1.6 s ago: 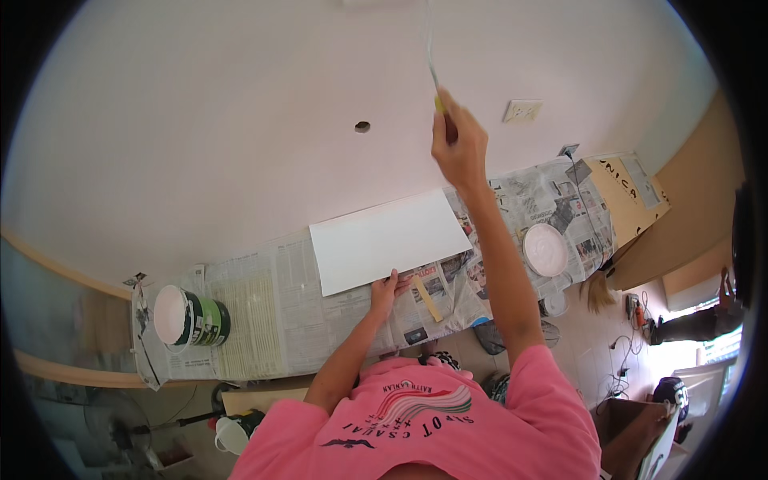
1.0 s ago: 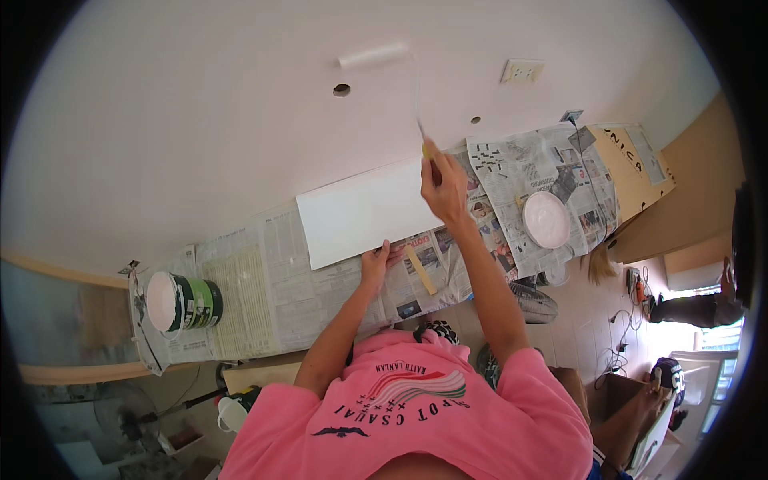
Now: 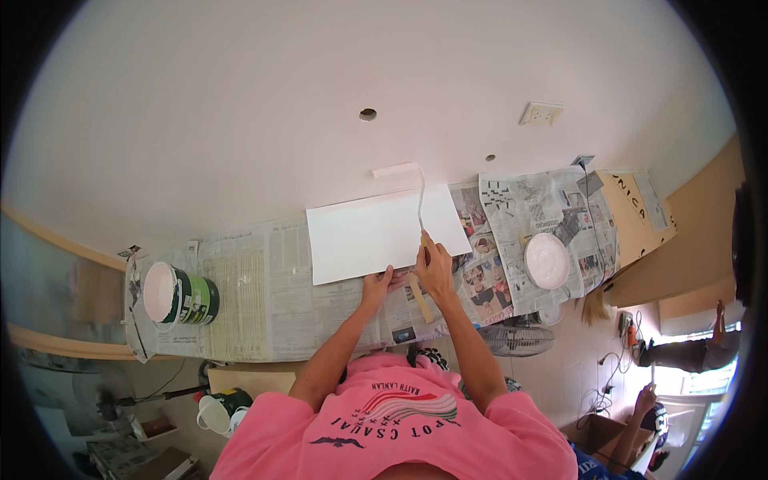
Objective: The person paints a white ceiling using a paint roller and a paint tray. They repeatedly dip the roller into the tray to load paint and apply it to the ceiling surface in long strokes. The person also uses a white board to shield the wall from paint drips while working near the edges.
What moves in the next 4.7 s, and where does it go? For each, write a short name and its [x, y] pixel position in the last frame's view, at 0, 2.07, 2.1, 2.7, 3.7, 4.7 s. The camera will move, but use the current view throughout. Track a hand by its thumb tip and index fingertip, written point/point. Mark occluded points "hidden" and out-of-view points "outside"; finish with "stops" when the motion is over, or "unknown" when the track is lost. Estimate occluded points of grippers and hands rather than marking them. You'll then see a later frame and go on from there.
small paint roller with yellow and brown handle: [421, 204] [404, 198] [404, 205] [451, 108] [448, 140] [423, 183]
white rectangular board: [386, 233] [386, 242] [386, 242] [386, 243] [376, 243] [381, 251]
left hand: [391, 265]/[396, 268] [396, 278]/[399, 275] [396, 278]/[398, 274] [395, 281]/[393, 275] [380, 281]/[389, 279] [385, 288]/[396, 288]
right hand: [421, 249]/[424, 230] [405, 244]/[407, 224] [406, 250]/[408, 231] [454, 187]/[463, 158] [449, 207]/[454, 177] [432, 246]/[432, 219]

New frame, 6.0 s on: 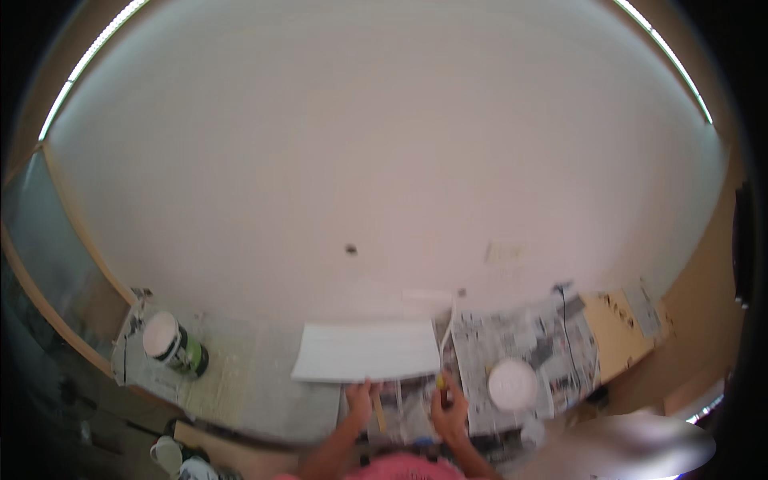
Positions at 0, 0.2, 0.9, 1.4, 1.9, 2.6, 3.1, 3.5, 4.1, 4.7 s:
small paint roller with yellow and brown handle: [446, 336] [478, 344] [411, 216] [403, 95] [403, 148] [362, 12] [395, 114] [523, 195] [518, 267] [445, 318]
white rectangular board: [367, 352] [380, 355] [378, 336] [383, 338] [384, 340] [385, 341] [380, 344] [402, 337] [414, 322] [412, 330]
left hand: [366, 383]/[370, 379] [376, 383]/[381, 382] [386, 360]/[389, 360] [389, 366]/[389, 365] [391, 369]/[388, 367] [391, 368]/[389, 364] [384, 372]/[383, 367] [402, 362]/[404, 363] [421, 342]/[424, 348] [374, 353]/[378, 356]
right hand: [434, 392]/[442, 375] [459, 398]/[468, 382] [413, 264]/[416, 245] [400, 142]/[406, 120] [399, 198]/[405, 175] [359, 54]/[364, 37] [392, 173]/[399, 148] [510, 233]/[519, 213] [508, 316]/[513, 301] [459, 357]/[458, 338]

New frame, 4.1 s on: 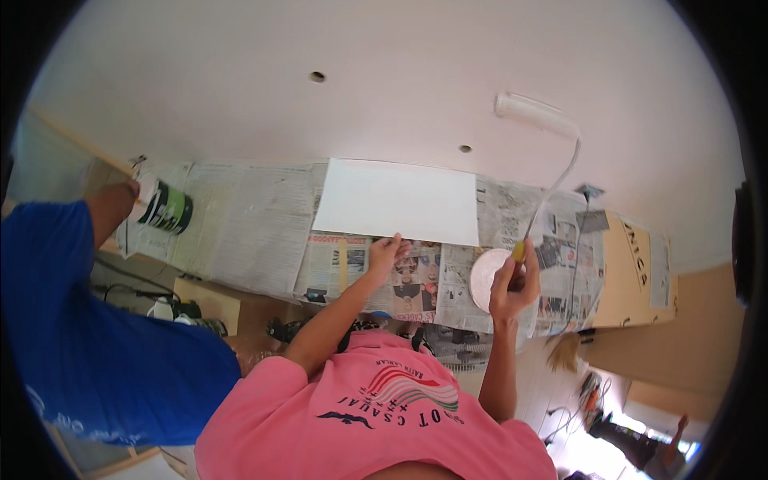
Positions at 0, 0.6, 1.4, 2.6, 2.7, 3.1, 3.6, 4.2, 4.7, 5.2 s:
small paint roller with yellow and brown handle: [552, 190] [427, 220] [467, 285] [503, 326] [501, 335] [500, 355] [508, 332] [507, 338] [503, 356] [505, 333]
left hand: [398, 234]/[403, 242] [333, 242]/[340, 245] [427, 301]/[427, 303] [461, 311]/[459, 314] [462, 312]/[460, 315] [461, 317]/[461, 318] stops
right hand: [511, 258]/[526, 239] [432, 280]/[437, 254] [461, 337]/[475, 316] [489, 367]/[498, 351] [485, 379]/[494, 363] [484, 400]/[493, 384] [496, 371]/[504, 357] [495, 376]/[503, 361] [490, 399]/[498, 384] [498, 372]/[504, 358]

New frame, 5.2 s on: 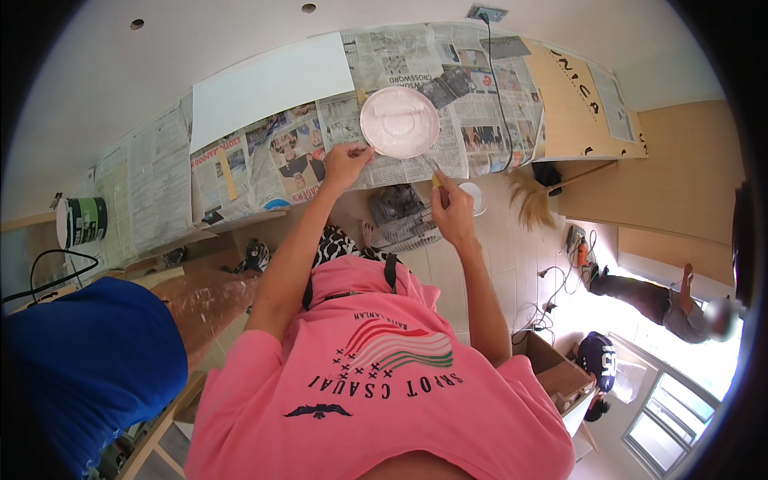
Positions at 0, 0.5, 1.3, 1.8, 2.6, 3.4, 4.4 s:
small paint roller with yellow and brown handle: [424, 144] [442, 135] [422, 149] [414, 141] [420, 134] [406, 140] [427, 147]
round paint-covered lid used as a tray: [400, 122] [392, 127] [382, 130] stops
left hand: [373, 151]/[370, 152] [350, 130]/[350, 126] [342, 125]/[341, 124] stops
right hand: [436, 193]/[437, 174] [475, 186]/[469, 166] [465, 193]/[457, 176] [460, 186]/[452, 168] [463, 167]/[454, 152] [451, 177]/[443, 161] [482, 183]/[472, 167]

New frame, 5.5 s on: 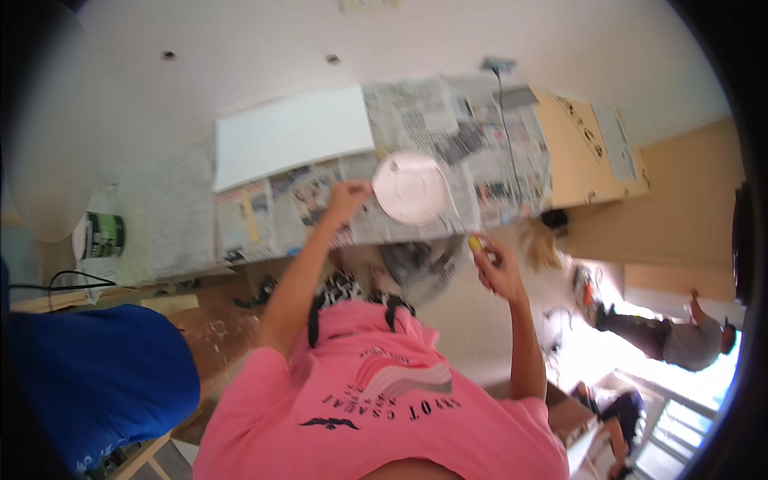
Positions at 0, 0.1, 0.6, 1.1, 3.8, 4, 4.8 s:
small paint roller with yellow and brown handle: [450, 198] [447, 191] [374, 75] hidden hidden hidden hidden
left hand: [369, 189]/[371, 187] [365, 190]/[366, 187] [300, 176]/[304, 171] [300, 173]/[309, 172] unknown
right hand: [478, 255]/[472, 239] [468, 252]/[465, 234] [391, 170]/[394, 137] outside unknown

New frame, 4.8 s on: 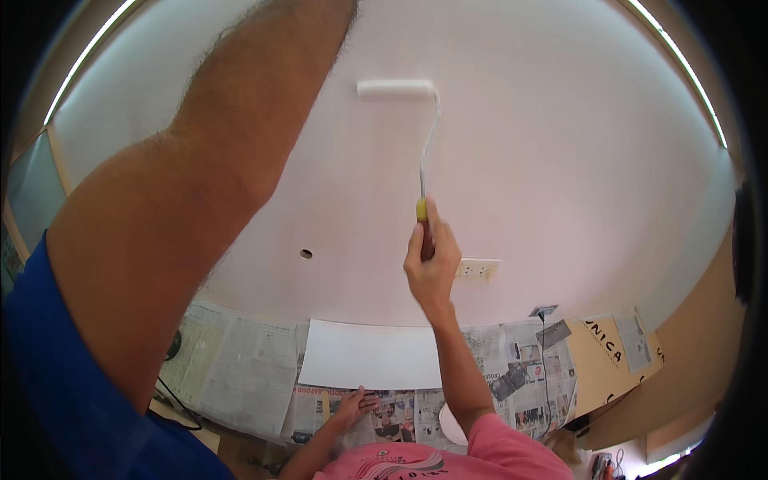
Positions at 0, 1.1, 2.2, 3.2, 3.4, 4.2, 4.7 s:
small paint roller with yellow and brown handle: [426, 150] [424, 141] outside outside outside outside outside
right hand: [419, 228]/[431, 194] [417, 216]/[427, 186] [424, 27]/[431, 6] [416, 18]/outside [413, 61]/[422, 34] [406, 12]/outside [407, 22]/outside

